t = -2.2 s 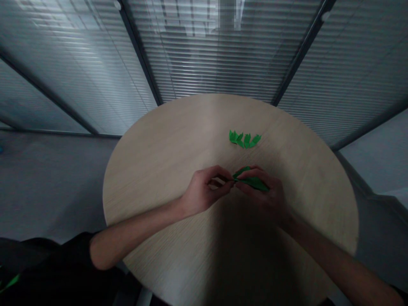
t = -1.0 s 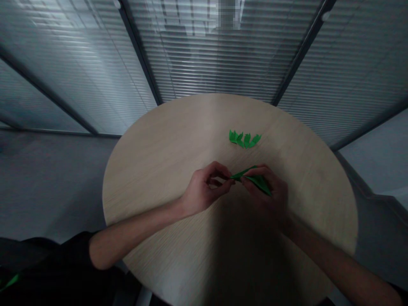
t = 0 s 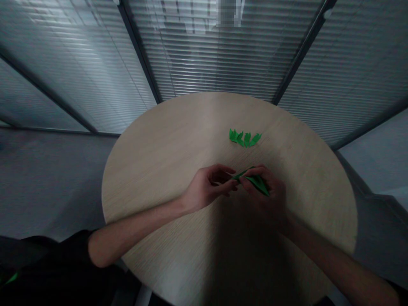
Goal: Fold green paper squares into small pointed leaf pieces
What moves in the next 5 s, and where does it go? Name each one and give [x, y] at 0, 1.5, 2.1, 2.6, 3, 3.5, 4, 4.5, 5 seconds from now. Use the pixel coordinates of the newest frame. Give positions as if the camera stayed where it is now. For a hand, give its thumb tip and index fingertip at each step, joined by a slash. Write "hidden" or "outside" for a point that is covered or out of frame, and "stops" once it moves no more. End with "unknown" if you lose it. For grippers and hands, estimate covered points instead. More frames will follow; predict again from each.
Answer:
partly folded green paper: [250, 178] [251, 179] [252, 181] [251, 182] [250, 182] [248, 181] [247, 181] [245, 180] [239, 176]
left hand: [239, 184]/[237, 177] [239, 186]/[242, 185] [237, 181]/[239, 188] [238, 184]/[239, 185] [236, 183]/[233, 190] [235, 185]/[232, 188] [234, 184]/[230, 187] [235, 184]/[232, 190] [231, 182]/[228, 184]
right hand: [243, 178]/[244, 180] [244, 177]/[247, 178] [243, 179]/[246, 179] [241, 180]/[247, 180] [240, 181]/[245, 180] [240, 181]/[245, 177] [237, 183]/[244, 179] [237, 185]/[243, 175] [240, 182]/[243, 175]

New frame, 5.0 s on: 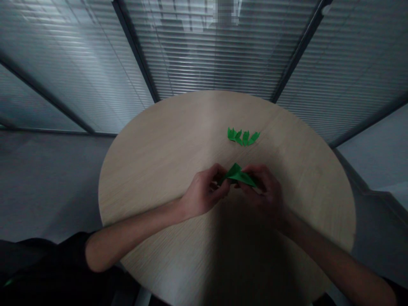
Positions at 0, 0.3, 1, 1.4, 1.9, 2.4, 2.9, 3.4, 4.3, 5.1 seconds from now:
left hand: [230, 182]/[227, 183] [233, 185]/[228, 186] [230, 187]/[227, 189] [231, 186]/[227, 188] [233, 188]/[231, 180] [232, 187]/[232, 176] [234, 185]/[232, 184] [232, 184]/[230, 188] stops
right hand: [239, 182]/[242, 174] [240, 183]/[238, 175] [240, 184]/[236, 181] [240, 184]/[236, 182] [241, 185]/[237, 181] [240, 185]/[235, 182] [238, 183]/[237, 179] [236, 182]/[237, 181] [235, 180]/[239, 172] [235, 184]/[237, 172]

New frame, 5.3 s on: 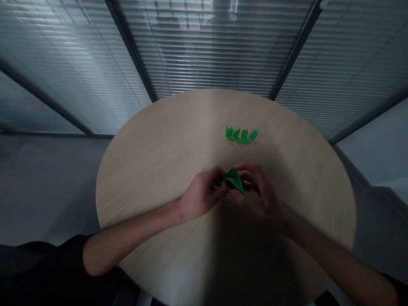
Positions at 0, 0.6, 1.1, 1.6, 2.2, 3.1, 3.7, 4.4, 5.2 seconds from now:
partly folded green paper: [233, 179] [235, 183] [236, 182] [235, 182] [227, 173] [224, 181] [220, 183] [218, 181] [215, 179]
left hand: [227, 184]/[227, 186] [227, 185]/[227, 189] [229, 183]/[227, 189] [231, 184]/[228, 192] [226, 181]/[222, 183] [227, 190]/[230, 179] [229, 189]/[230, 182] [228, 184]/[227, 181] [228, 182]/[224, 178]
right hand: [233, 191]/[235, 171] [238, 175]/[233, 172] [238, 175]/[234, 172] [238, 174]/[233, 172] [239, 181]/[235, 178] [237, 181]/[237, 180] [237, 184]/[238, 184] stops

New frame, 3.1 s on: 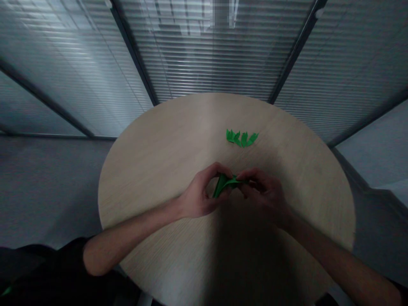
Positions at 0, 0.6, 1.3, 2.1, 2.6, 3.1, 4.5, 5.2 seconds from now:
partly folded green paper: [224, 183] [221, 185] [218, 182] [216, 181] [214, 181] [214, 180] [215, 181] [217, 181]
left hand: [227, 192]/[231, 181] [229, 190]/[231, 184] [229, 186]/[228, 183] [228, 183]/[224, 180] [229, 182]/[222, 180] [229, 181]/[222, 179] [230, 183]/[224, 180] [230, 185]/[225, 179]
right hand: [237, 183]/[237, 182] [237, 186]/[239, 186] [234, 185]/[238, 185] [235, 185]/[237, 186] [234, 183]/[233, 183] [234, 182]/[233, 186] [234, 183]/[232, 189] [234, 185]/[232, 190]

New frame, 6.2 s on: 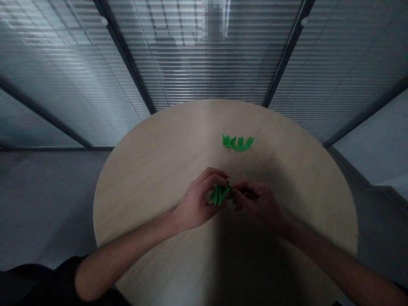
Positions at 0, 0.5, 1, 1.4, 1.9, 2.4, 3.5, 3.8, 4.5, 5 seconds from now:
partly folded green paper: [220, 195] [218, 195] [219, 194] [220, 192] [223, 193] [224, 196] [228, 186] [227, 183] [231, 189] [233, 187]
left hand: [225, 198]/[228, 191] [223, 198]/[225, 192] [222, 199]/[224, 192] [223, 198]/[226, 188] [224, 204]/[229, 188] [225, 206]/[231, 190] [225, 199]/[228, 179] [217, 185]/[222, 182] [226, 188]/[229, 188] [224, 184]/[229, 187]
right hand: [229, 192]/[228, 196] [229, 193]/[228, 197] [229, 193]/[228, 196] [229, 193]/[225, 193] [228, 193]/[226, 196] [228, 194]/[225, 196] [230, 186]/[228, 190] [239, 179]/[233, 198] [234, 195]/[229, 182] [234, 192]/[231, 186]

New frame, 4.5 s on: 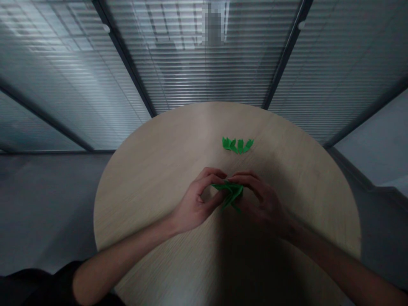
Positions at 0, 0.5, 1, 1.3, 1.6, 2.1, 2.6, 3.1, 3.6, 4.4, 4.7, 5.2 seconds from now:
partly folded green paper: [231, 191] [233, 190] [232, 191] [233, 189] [235, 189] [236, 189] [237, 192] [238, 198] [237, 199] [235, 196] stops
left hand: [226, 191]/[229, 191] [224, 186]/[229, 189] [225, 188]/[225, 188] [223, 191]/[230, 188] [227, 197]/[231, 188] [226, 190]/[229, 188] [226, 191]/[229, 191] [227, 196]/[228, 197] [225, 194]/[225, 199] [224, 191]/[224, 197] stops
right hand: [234, 197]/[229, 184] [234, 194]/[231, 189] [232, 196]/[232, 192] [232, 193]/[232, 192] [234, 192]/[234, 192] [234, 192]/[236, 195] [234, 194]/[235, 193] [232, 199]/[233, 198] stops

